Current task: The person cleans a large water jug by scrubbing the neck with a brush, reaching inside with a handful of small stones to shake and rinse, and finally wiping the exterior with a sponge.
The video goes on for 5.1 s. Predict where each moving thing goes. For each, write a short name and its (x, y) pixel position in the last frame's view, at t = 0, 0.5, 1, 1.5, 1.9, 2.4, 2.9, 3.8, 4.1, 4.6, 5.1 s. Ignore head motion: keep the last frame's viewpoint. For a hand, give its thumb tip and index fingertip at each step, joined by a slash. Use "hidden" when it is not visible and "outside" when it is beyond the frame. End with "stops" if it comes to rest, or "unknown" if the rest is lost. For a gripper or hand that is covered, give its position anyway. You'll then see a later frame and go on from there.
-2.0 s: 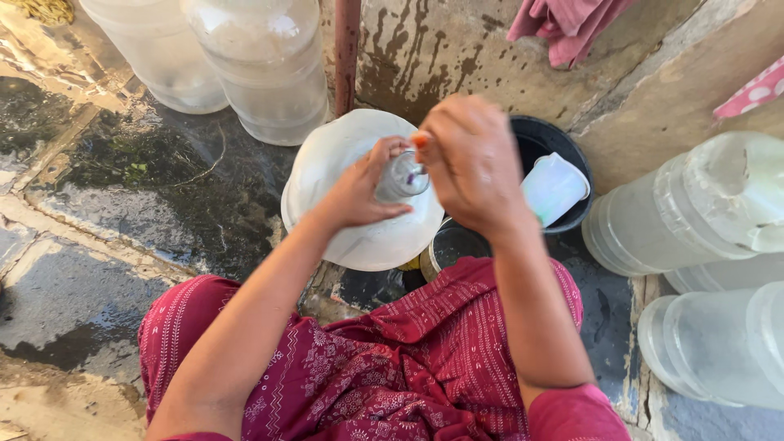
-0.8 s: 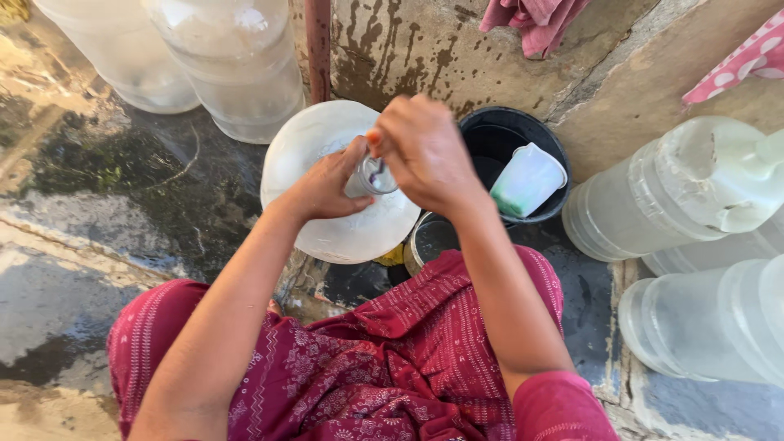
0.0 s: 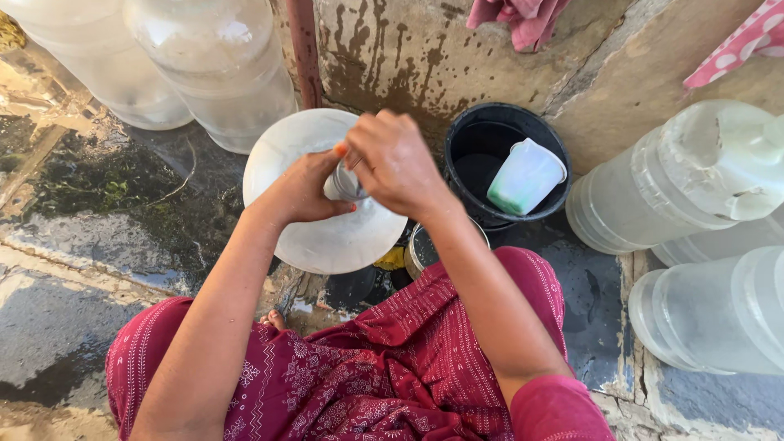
teal and purple toothbrush: (374, 172) (361, 179) (350, 186) (358, 183) (381, 174) (377, 178) (360, 184) (362, 179) (362, 177) (361, 181) (357, 169)
left hand: (352, 208)/(355, 158) (376, 188)/(353, 141) (354, 219)/(354, 171) (355, 215)/(360, 167) (352, 211)/(359, 162) (353, 213)/(362, 162) (354, 214)/(362, 160) (372, 196)/(352, 144) (343, 212)/(347, 155) (343, 213)/(357, 158) (363, 194)/(344, 140)
right hand: (346, 147)/(355, 154) (347, 140)/(363, 151) (346, 161)/(357, 171) (359, 152)/(366, 160) (397, 125)/(405, 151) (385, 142)/(401, 162) (356, 166)/(371, 159) (340, 141)/(354, 154) (375, 140)/(385, 158) (369, 147)/(377, 160) (353, 136)/(367, 152)

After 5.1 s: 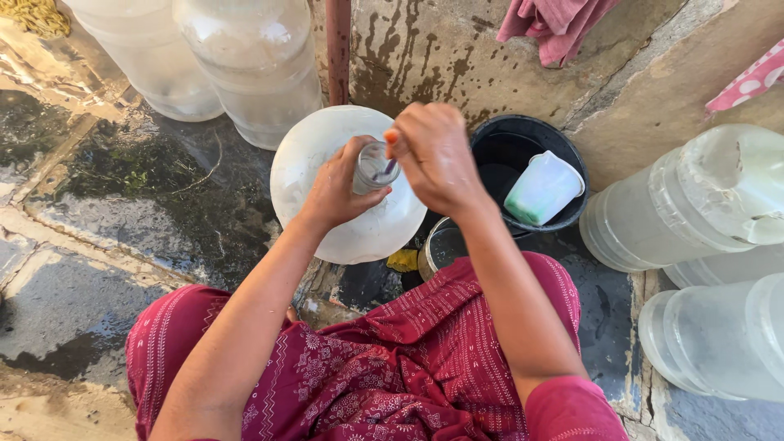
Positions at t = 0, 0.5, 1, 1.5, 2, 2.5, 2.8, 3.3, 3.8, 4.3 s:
teal and purple toothbrush: (391, 165) (379, 173) (366, 181) (367, 180) (380, 178) (398, 162) (391, 157) (378, 172) (383, 175) (382, 183)
left hand: (388, 192)/(374, 139) (365, 208)/(379, 157) (366, 208)/(379, 155) (366, 209)/(380, 164) (380, 213)/(397, 160) (400, 193)/(385, 137) (371, 199)/(377, 145) (369, 206)/(378, 155) (370, 209)/(384, 156) (374, 214)/(387, 156)
right hand: (390, 134)/(400, 150) (363, 151)/(375, 160) (358, 142)/(373, 154) (363, 149)/(379, 163) (389, 149)/(403, 166) (418, 128)/(419, 152) (418, 119)/(415, 142) (378, 136)/(390, 154) (382, 138)/(392, 154) (371, 154)/(383, 160)

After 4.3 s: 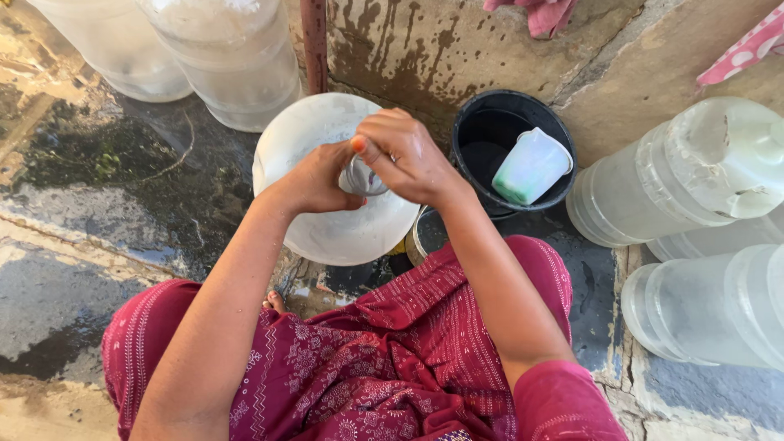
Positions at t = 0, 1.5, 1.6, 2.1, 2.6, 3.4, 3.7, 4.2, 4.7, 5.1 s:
large translucent water jug: (336, 179) (318, 127) (309, 132) (258, 146) (265, 159) (270, 169) (258, 164) (264, 165) (272, 165) (270, 162)
teal and purple toothbrush: (372, 175) (432, 241) stops
yellow sponge: (399, 246) hidden hidden (315, 141) (307, 98) (257, 110) (293, 142) (273, 129) (329, 142) (381, 182)
left hand: (363, 203)/(375, 141) (338, 147)/(322, 97) (323, 146)/(302, 98) (263, 122)/(224, 95) (259, 140)/(229, 117) (233, 119)/(223, 117) (224, 127)/(213, 122) (219, 130)/(210, 128) (210, 135)/(193, 131) (182, 142)/(169, 137)
right hand: (358, 142)/(371, 148) (369, 236)/(379, 225) (384, 225)/(386, 220) (324, 170)/(330, 147) (313, 104)/(307, 85) (262, 136)/(247, 106) (305, 159)/(294, 121) (281, 151)/(277, 118) (350, 159)/(338, 135) (389, 174)/(372, 173)

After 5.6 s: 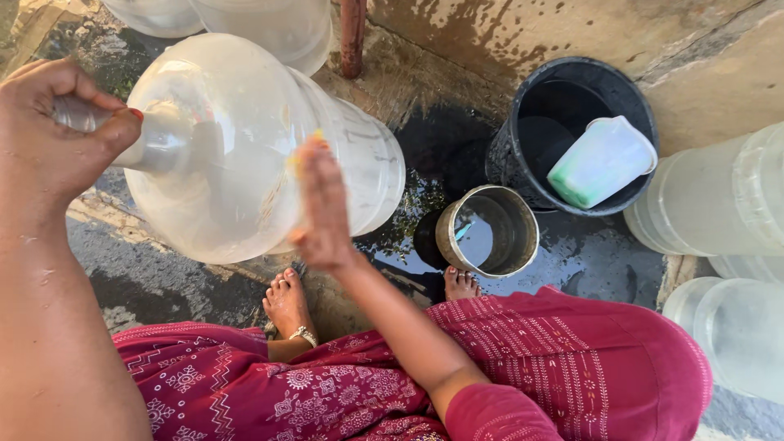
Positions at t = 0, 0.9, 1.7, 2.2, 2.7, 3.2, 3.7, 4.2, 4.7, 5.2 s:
large translucent water jug: (257, 152) (252, 149) (231, 161) (238, 144) (238, 142) (242, 152) (233, 145) (239, 149) (244, 161) (234, 151)
yellow sponge: (306, 156) (276, 148) (284, 105) (279, 174) (290, 162) (398, 170) (384, 178) (394, 169) (352, 146) (268, 141)
left hand: (132, 122)/(114, 119) (122, 113)/(99, 108) (146, 108)/(105, 99) (142, 97)/(105, 91) (105, 108)/(72, 104) (98, 138)/(70, 129) (74, 143)/(54, 130) (100, 117)/(44, 98) (115, 109)/(73, 102) (108, 87)/(75, 81)
right hand: (317, 219)/(323, 156) (287, 214)/(292, 137) (286, 160)/(288, 108) (256, 237)/(272, 175) (300, 245)/(308, 171) (421, 170)/(391, 153) (373, 192)/(382, 172) (426, 156)/(384, 154) (366, 178)/(364, 137) (296, 248)/(289, 163)

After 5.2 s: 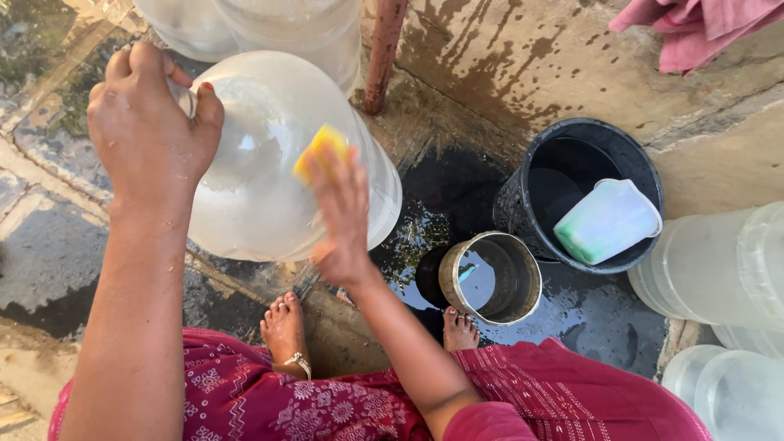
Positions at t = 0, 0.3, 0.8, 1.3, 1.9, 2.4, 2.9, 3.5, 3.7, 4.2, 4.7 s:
large translucent water jug: (289, 159) (286, 167) (277, 175) (279, 178) (282, 162) (291, 152) (291, 147) (299, 165) (295, 165) (297, 173) (299, 174)
yellow sponge: (321, 153) (399, 187) (290, 193) (238, 220) (243, 185) (409, 180) (405, 186) (410, 174) (338, 180) (360, 131) (321, 121)
left hand: (199, 95)/(177, 88) (207, 104)/(181, 97) (212, 103)/(176, 86) (206, 100)/(177, 102) (189, 92)/(163, 91) (192, 108)/(169, 106) (173, 118)/(161, 116) (201, 119)/(140, 112) (190, 116)/(137, 114) (225, 126)/(188, 108) (234, 124)/(198, 104)
right hand: (332, 249)/(334, 174) (400, 194)/(401, 166) (283, 247)/(280, 187) (225, 301)/(231, 210) (221, 269)/(242, 179) (429, 175)/(404, 160) (403, 201)/(400, 182) (412, 182)/(406, 167) (349, 231)/(356, 183) (395, 170)/(369, 120) (305, 178)/(314, 118)

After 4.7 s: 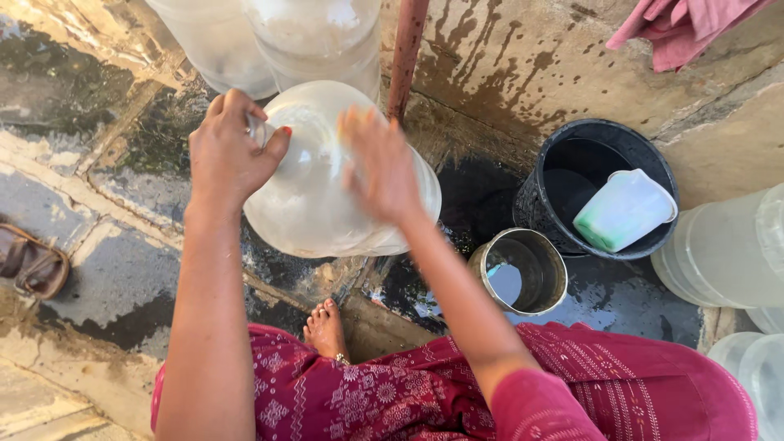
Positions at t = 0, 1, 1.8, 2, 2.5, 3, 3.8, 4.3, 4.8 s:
large translucent water jug: (336, 172) (336, 165) (337, 166) (338, 164) (336, 160) (317, 166) (324, 168) (333, 165) (332, 168)
yellow sponge: (353, 125) (372, 198) (401, 151) (397, 149) (446, 189) (427, 164) (399, 152) (426, 165) (419, 184)
left hand: (282, 132)/(253, 117) (272, 125)/(245, 114) (253, 132)/(231, 126) (250, 128)/(228, 122) (238, 133)/(219, 127) (215, 141)/(197, 133) (222, 139)/(189, 123) (245, 133)/(216, 124) (247, 130)/(220, 121)
right hand: (341, 173)/(346, 123) (360, 253)/(372, 194) (411, 167)/(405, 136) (409, 181)/(405, 138) (453, 189)/(440, 176) (433, 172)/(427, 156) (401, 189)/(403, 155) (429, 181)/(424, 157) (386, 212)/(413, 174)

